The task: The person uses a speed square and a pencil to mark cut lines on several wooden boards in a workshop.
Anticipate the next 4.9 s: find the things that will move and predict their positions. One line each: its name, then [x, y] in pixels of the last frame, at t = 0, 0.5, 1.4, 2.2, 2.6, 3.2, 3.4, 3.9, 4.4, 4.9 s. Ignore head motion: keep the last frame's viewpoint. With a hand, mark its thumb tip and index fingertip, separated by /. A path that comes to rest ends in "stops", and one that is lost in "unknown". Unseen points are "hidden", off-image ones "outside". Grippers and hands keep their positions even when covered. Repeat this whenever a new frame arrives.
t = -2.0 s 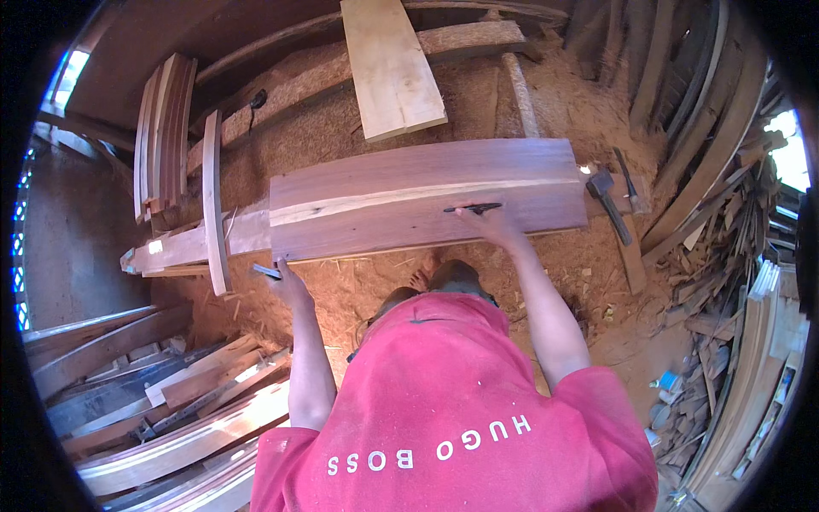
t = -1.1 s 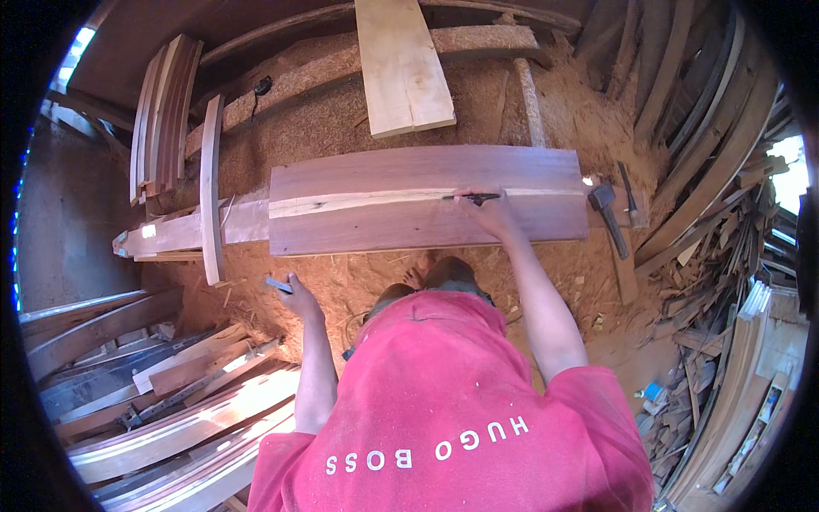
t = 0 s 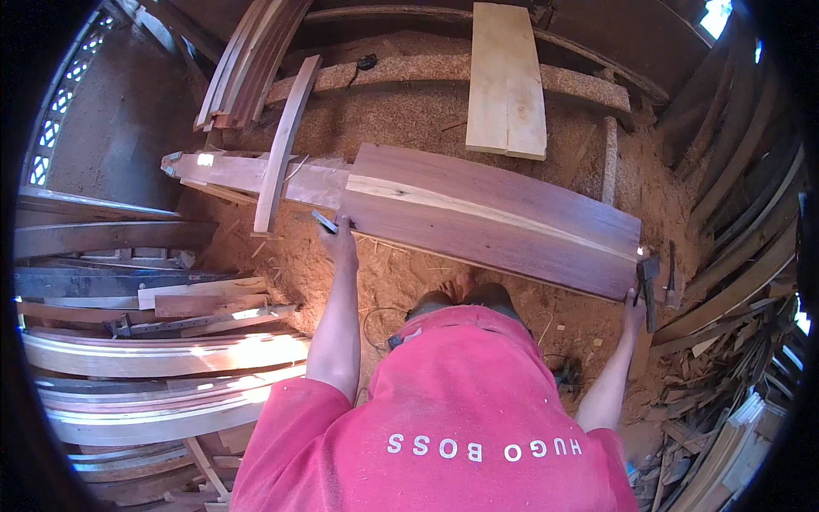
black pen: [637, 293] [638, 267] [637, 218] [549, 279] [672, 344] [659, 282] [654, 272] [640, 260] stops
try square with green handle: [325, 223] [267, 252] [354, 143] [497, 138] [610, 219] [610, 240] [608, 242] [613, 236] stops
reddish board with pale center stripe: [493, 218] [496, 255] [514, 218] [531, 233] [557, 242] stops
left hand: [342, 214]/[333, 213] [286, 242]/[292, 240] [378, 155]/[360, 147] [497, 166]/[491, 144] [595, 198]/[588, 195] [601, 230]/[600, 207] [600, 233]/[596, 209] [606, 232]/[601, 210] stops
right hand: [631, 288]/[631, 293] [661, 322]/[649, 332] [623, 228]/[632, 233] [568, 283]/[563, 277] [669, 328]/[663, 338] [668, 275]/[648, 265] [665, 270]/[643, 260] [632, 253]/[633, 250] [625, 256]/[630, 255] [625, 254]/[630, 253]

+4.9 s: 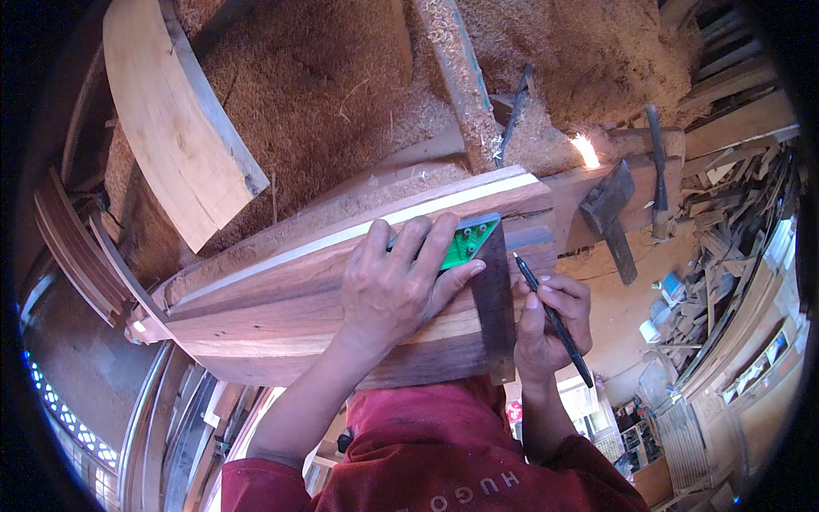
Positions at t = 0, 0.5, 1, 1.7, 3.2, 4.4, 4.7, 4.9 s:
black pen: [553, 319] [550, 317] [536, 319] [524, 399] [534, 401] [636, 259] [307, 376] [297, 334]
try square with green handle: [490, 271] [490, 271] [488, 275] [486, 268] [488, 269] [188, 346] [257, 363] [257, 339]
left hand: [475, 268]/[450, 215] [475, 268]/[448, 217] [472, 261]/[446, 214] [470, 240]/[439, 187] [471, 240]/[440, 187] [175, 343]/[174, 332] [311, 365]/[272, 356] [325, 355]/[285, 333]
right hand: [527, 295]/[541, 289] [524, 294]/[538, 286] [515, 291]/[526, 283] [511, 379]/[521, 379] [520, 384]/[526, 379] [608, 249]/[594, 215] [320, 390]/[304, 368] [323, 349]/[311, 328]

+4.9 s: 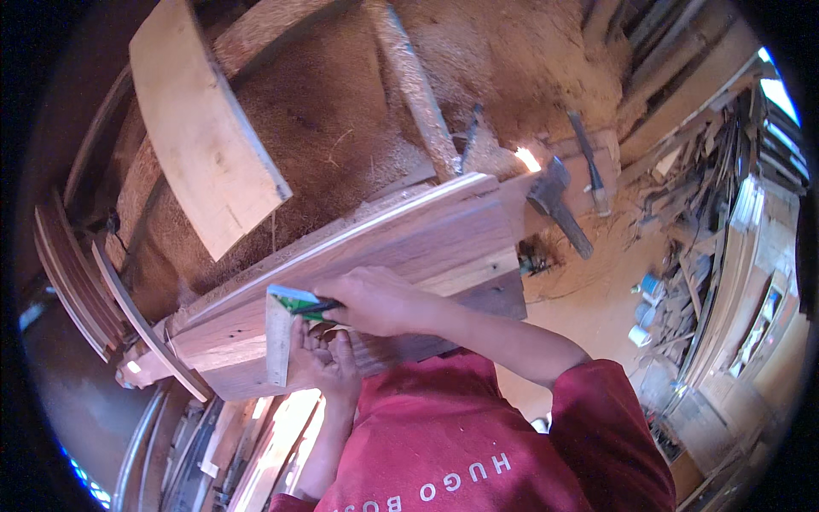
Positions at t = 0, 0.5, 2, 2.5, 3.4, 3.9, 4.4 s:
black pen: [316, 307] [232, 265] [209, 290] [219, 284] [198, 274] [209, 384] [221, 383]
try square with green handle: [279, 317] [220, 327] [216, 340] [218, 339] [217, 339] [223, 318] [228, 303]
left hand: [338, 332]/[301, 316] [258, 312]/[223, 302] [231, 309]/[214, 301] [226, 311]/[211, 300] [227, 308]/[212, 301] [228, 301]/[202, 290] [232, 284]/[201, 275]
right hand: [338, 319]/[328, 303] [234, 293]/[245, 281] [213, 308]/[213, 303] [224, 304]/[223, 299] [204, 287]/[200, 280] [215, 395]/[216, 391] [233, 395]/[231, 391]

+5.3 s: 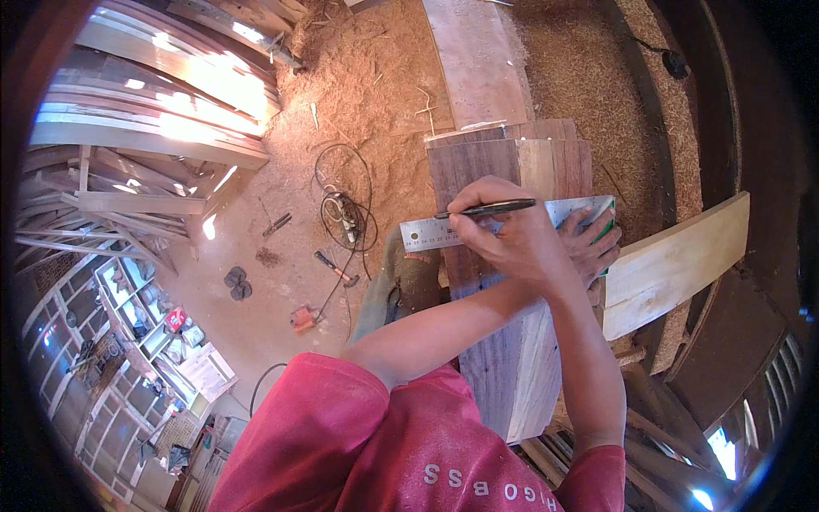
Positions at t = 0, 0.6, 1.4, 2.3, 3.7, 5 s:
black pen: [486, 209] [641, 204] [432, 221] [426, 225] [375, 460] [347, 398]
try square with green handle: [557, 215] [533, 219] [541, 218] [535, 216] [417, 462] [382, 383]
reddish board with pale center stripe: [525, 288] [525, 288] [525, 288] [525, 288] [517, 312] [693, 309]
left hand: [600, 277]/[621, 244] [597, 294]/[615, 250] [591, 288]/[610, 247] [593, 293]/[611, 250] [547, 346]/[568, 312] [710, 342]/[723, 293]
right hand: [462, 219]/[462, 209] [611, 205]/[613, 200] [423, 226]/[426, 211] [443, 228]/[445, 214] [391, 463]/[394, 456] [357, 393]/[355, 389]

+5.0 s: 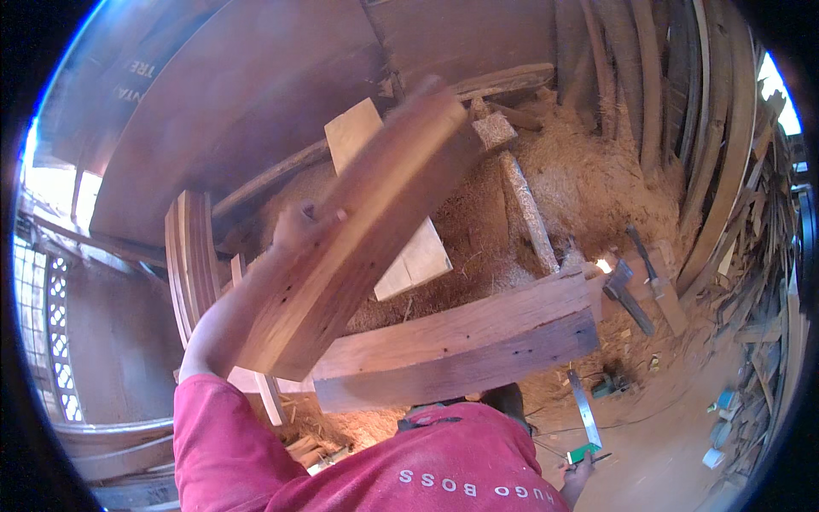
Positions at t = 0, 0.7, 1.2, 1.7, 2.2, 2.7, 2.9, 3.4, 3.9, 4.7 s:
black pen: [592, 461] [575, 503] [591, 489] [589, 484] [576, 409] [562, 372] stops
try square with green handle: [587, 424] [572, 467] [584, 452] [604, 449] [581, 357] [563, 334] stops
reddish board with pale center stripe: [352, 237] [320, 202] [355, 203] [367, 202] stops
left hand: [346, 221]/[322, 224] [297, 150]/[282, 156] [351, 127]/[332, 115] [497, 403]/[505, 392] [486, 376]/[484, 355] [535, 385]/[565, 350] [534, 379]/[563, 347] stops
right hand: [589, 451]/[586, 451] [563, 497]/[568, 497] [586, 480]/[587, 480] [590, 472]/[586, 472] [577, 402]/[578, 397] [548, 370]/[552, 361] [550, 368]/[551, 360] [549, 367]/[545, 362] [552, 369]/[545, 366] [555, 371]/[550, 366]

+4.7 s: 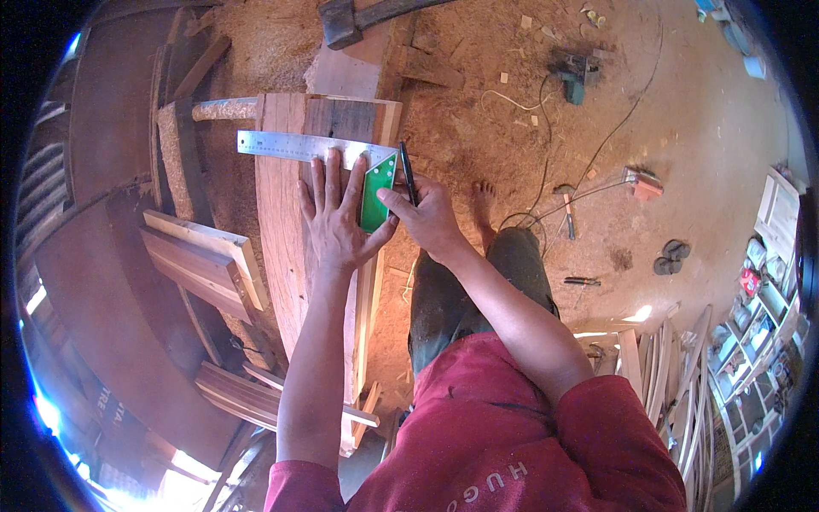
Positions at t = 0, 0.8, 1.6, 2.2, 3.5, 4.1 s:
black pen: [408, 175] [410, 174] [410, 173] [486, 109] [276, 108] [340, 121]
right hand: [382, 191]/[379, 191] [383, 190]/[381, 192] [384, 192]/[381, 191] [441, 105]/[434, 113] [272, 127]/[275, 118] [321, 137]/[320, 129]

